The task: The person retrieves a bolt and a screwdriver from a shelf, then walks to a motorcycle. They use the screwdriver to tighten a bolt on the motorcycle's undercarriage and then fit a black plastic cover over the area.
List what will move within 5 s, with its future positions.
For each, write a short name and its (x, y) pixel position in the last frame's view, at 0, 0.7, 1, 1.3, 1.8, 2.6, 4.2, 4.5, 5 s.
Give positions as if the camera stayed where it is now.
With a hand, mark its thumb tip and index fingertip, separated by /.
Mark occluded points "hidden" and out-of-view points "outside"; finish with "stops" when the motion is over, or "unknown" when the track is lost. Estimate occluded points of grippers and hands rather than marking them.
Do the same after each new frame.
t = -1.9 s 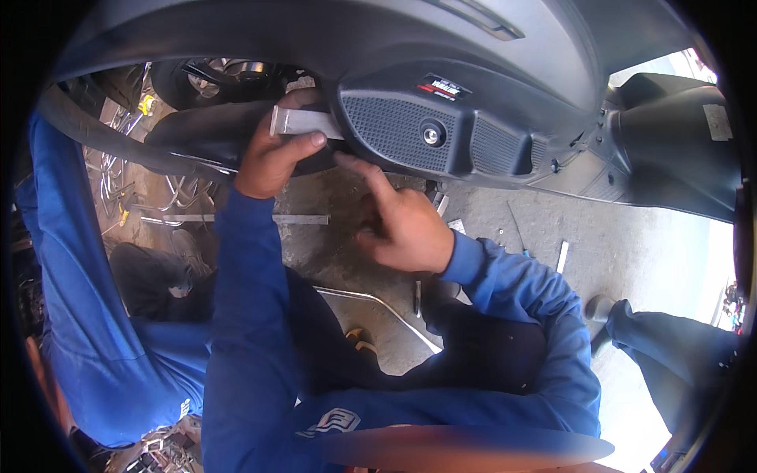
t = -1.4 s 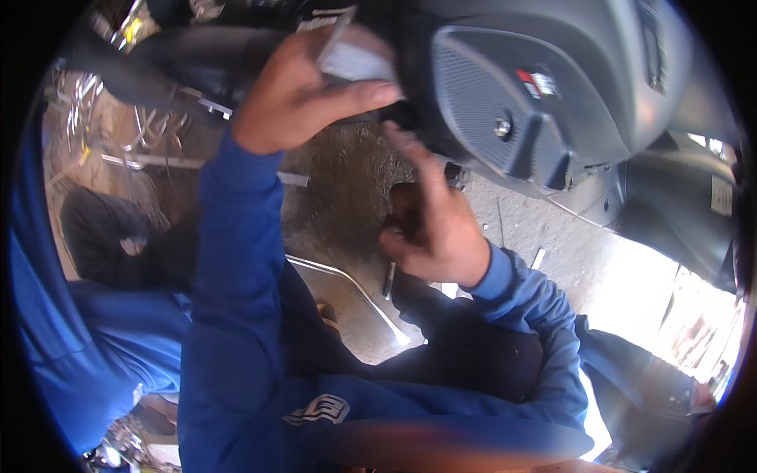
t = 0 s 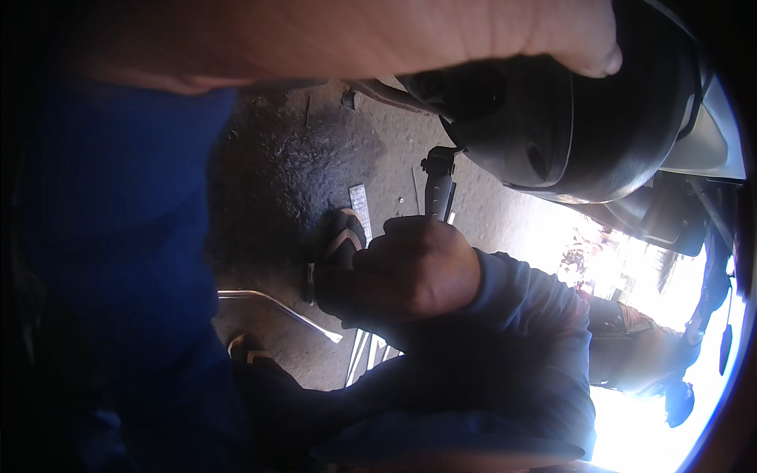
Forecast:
bent metal bracket: hidden hidden outside outside (640, 10) (624, 7) outside stops
left hand: (607, 258)/(597, 222) (523, 36)/(521, 17) outside (526, 9)/(512, 1) (561, 38)/outside (545, 36)/outside (535, 14)/outside (535, 13)/outside outside
right hand: (366, 284)/(339, 267) (514, 255)/(537, 268) (573, 175)/(600, 159) (558, 182)/(591, 157) (548, 189)/(593, 158) (541, 190)/(589, 150) (536, 160)/(615, 134) (532, 168)/(609, 134) (536, 168)/(612, 134)

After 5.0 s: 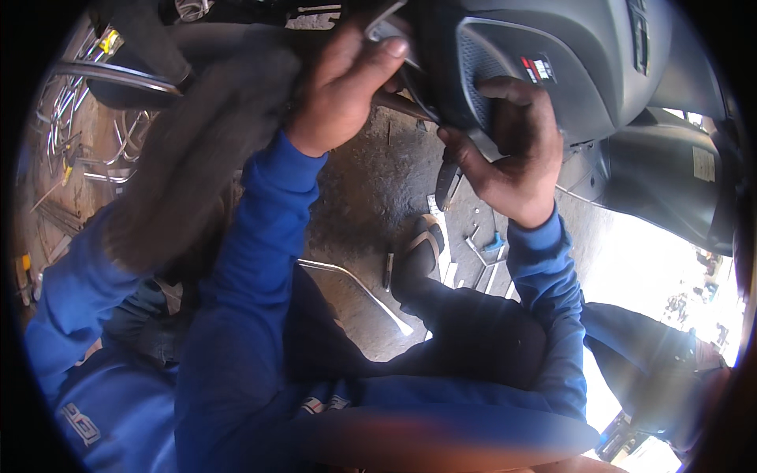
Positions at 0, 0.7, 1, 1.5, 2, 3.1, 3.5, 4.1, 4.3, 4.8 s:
bent metal bracket: (388, 26) (399, 30) stops
left hand: (389, 37)/(400, 21) (376, 59)/(393, 39) (369, 56)/(402, 34) (342, 64)/(395, 31) (386, 62)/(420, 59) (405, 79)/(448, 84) (401, 81)/(438, 78) (406, 36)/(445, 47) (410, 44)/(450, 55) (411, 43)/(454, 54)
right hand: (452, 130)/(489, 86) (457, 140)/(488, 93) (485, 145)/(514, 115) (564, 155)/(569, 146) (550, 146)/(562, 147) (513, 160)/(531, 161) (527, 171)/(540, 174) (520, 167)/(532, 172) (519, 170)/(533, 177) (526, 168)/(542, 178)

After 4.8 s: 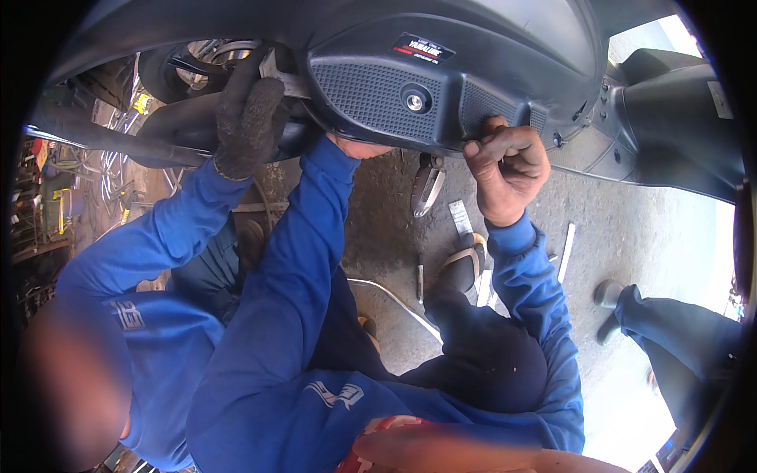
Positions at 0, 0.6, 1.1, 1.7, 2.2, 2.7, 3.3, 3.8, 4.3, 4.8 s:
long black plastic cover: hidden hidden hidden hidden hidden (376, 142) (330, 136) (371, 140) (397, 139) (394, 162)
left hand: (353, 69)/(396, 64) (351, 64)/(397, 59) (349, 64)/(396, 64) (345, 83)/(387, 74) (344, 91)/(381, 82) (331, 107)/(365, 90) (317, 140)/(312, 119) (342, 169)/(324, 144) (418, 191)/(414, 154) (428, 193)/(426, 185)
right hand: (471, 146)/(488, 151) (461, 150)/(479, 151) (518, 162)/(520, 148) (495, 235)/(493, 227) (500, 228)/(505, 225) (506, 212)/(507, 209) (523, 204)/(512, 204) (488, 235)/(493, 208) (498, 178)/(486, 181) (513, 154)/(507, 147)

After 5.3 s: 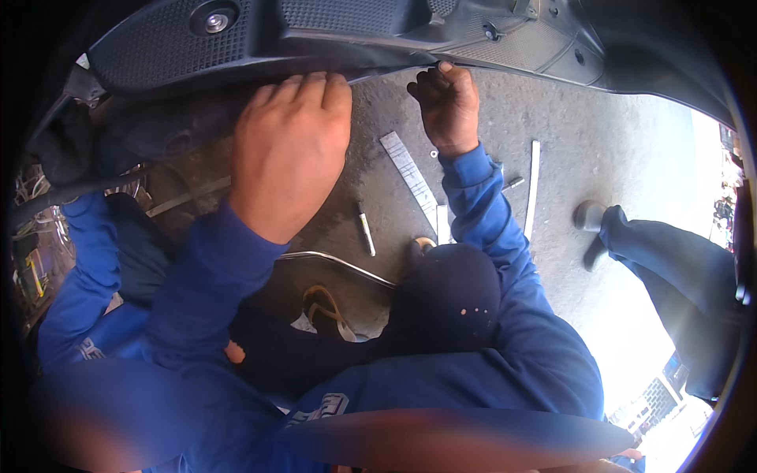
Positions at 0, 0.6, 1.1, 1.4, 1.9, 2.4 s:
long black plastic cover: (290, 80) (263, 123) (255, 92) (243, 89) (243, 89) (271, 91)
left hand: (331, 111)/(332, 86) (317, 125)/(332, 103) (301, 111)/(312, 92) (258, 159)/(257, 139) (290, 186)/(306, 172) (139, 98)/(148, 61)
right hand: (446, 66)/(441, 71) (440, 70)/(439, 65) (423, 103)/(417, 104) (365, 144)/(344, 141) (315, 183)/(275, 163) (383, 98)/(389, 67)

